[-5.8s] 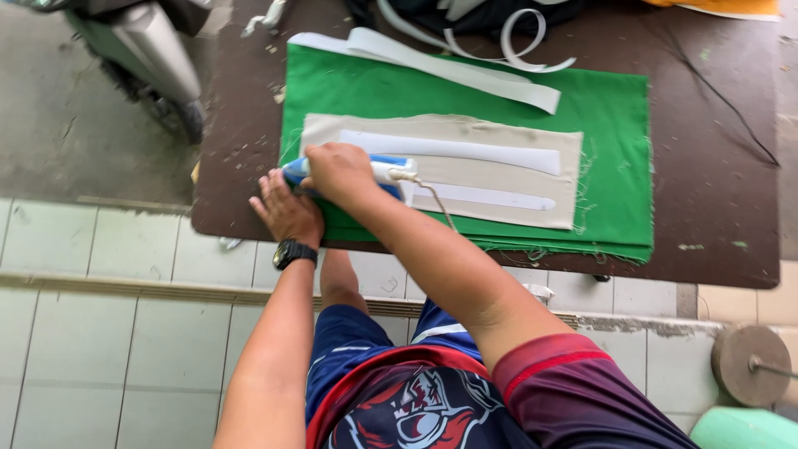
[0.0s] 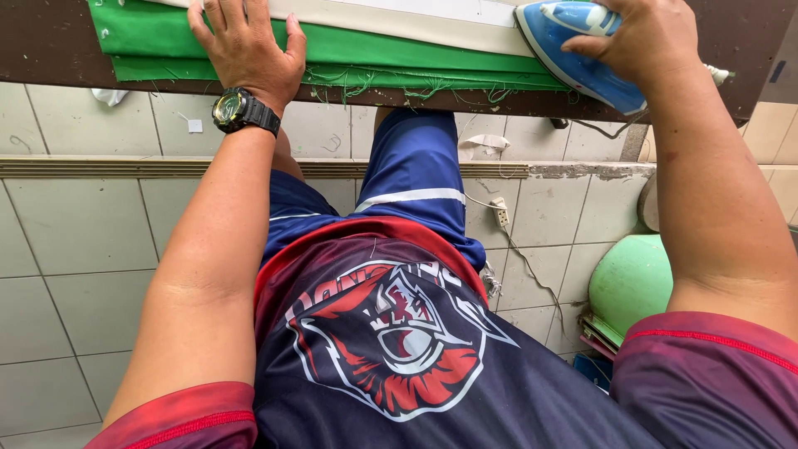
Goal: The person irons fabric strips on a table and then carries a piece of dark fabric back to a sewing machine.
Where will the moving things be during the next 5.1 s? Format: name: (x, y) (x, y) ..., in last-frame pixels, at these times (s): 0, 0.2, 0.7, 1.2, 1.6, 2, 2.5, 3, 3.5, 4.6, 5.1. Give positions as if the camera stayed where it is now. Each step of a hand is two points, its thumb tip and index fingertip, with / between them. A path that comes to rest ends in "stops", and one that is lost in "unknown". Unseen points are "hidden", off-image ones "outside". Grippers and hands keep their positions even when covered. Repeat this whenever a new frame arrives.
blue and white clothes iron: (594, 47) (610, 62) (566, 24) (481, 14) (522, 27) (460, 5) outside (506, 9) (514, 13) (441, 5) (510, 20)
left hand: (292, 17)/outside (293, 14)/outside (299, 19)/outside (296, 21)/(274, 2) (295, 18)/outside (289, 18)/outside outside outside outside outside outside
right hand: (564, 44)/outside (584, 56)/(618, 17) (520, 1)/outside outside (454, 7)/(491, 1) outside outside outside outside outside (465, 1)/outside

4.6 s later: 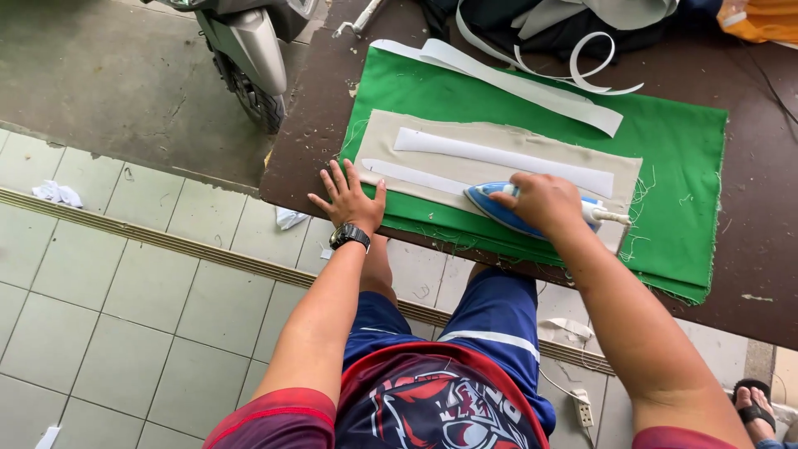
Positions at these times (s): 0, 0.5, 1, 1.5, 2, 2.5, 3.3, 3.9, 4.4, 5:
blue and white clothes iron: (534, 210) (586, 227) (551, 214) (486, 195) (440, 181) (412, 174) (421, 177) (407, 171) (403, 177) (401, 174)
left hand: (383, 185)/(346, 161) (382, 182)/(346, 162) (380, 180)/(344, 160) (377, 181)/(342, 161) (373, 185)/(341, 165) (371, 184)/(341, 167) (368, 186)/(340, 168) stops
right hand: (495, 194)/(513, 185) (551, 210)/(575, 200) (511, 199)/(536, 191) (447, 182)/(474, 177) (397, 168)/(426, 165) (369, 161)/(392, 148) (379, 166)/(404, 159) (365, 159)/(385, 148) (349, 158)/(365, 159) (351, 156)/(365, 160)

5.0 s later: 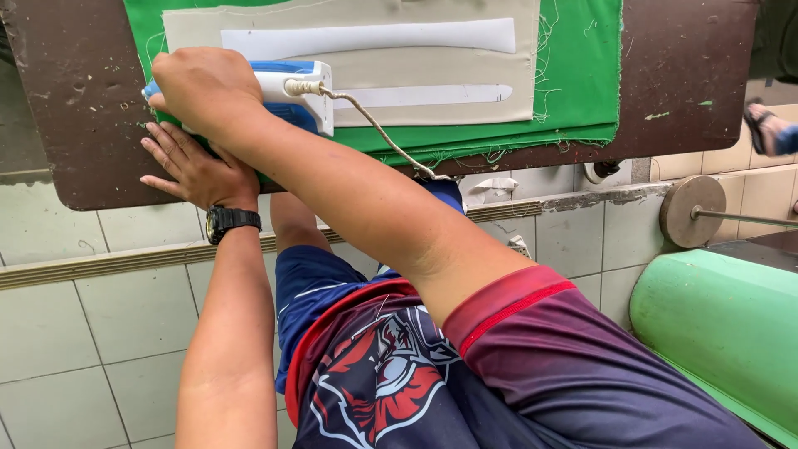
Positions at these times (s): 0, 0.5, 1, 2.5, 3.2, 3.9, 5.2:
blue and white clothes iron: (247, 97) (248, 99) (247, 96) (328, 91) (392, 94) (455, 95) (499, 85)
left hand: (210, 136)/(164, 124) (211, 136)/(163, 126) (206, 136)/(163, 122) (235, 111)/(194, 78) (279, 127)/(251, 93) (277, 121)/(261, 102) (275, 120)/(255, 99)
right hand: (158, 97)/(184, 95) (156, 95)/(183, 95) (190, 96)/(179, 93) (275, 89)/(265, 91) (346, 113)/(350, 84) (411, 101)/(437, 71) (462, 95)/(480, 63)

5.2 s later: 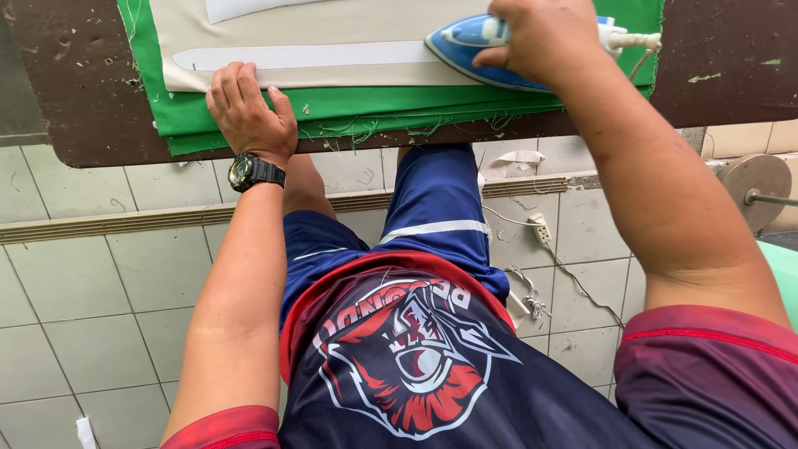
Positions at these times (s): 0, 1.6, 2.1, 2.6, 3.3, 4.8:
blue and white clothes iron: (519, 50) (551, 50) (528, 56) (461, 48) (545, 50) (545, 57)
right hand: (475, 61)/(499, 23) (509, 50)/(559, 12) (475, 68)/(497, 28) (408, 65)/(419, 36) (489, 73)/(510, 38) (497, 70)/(523, 32)

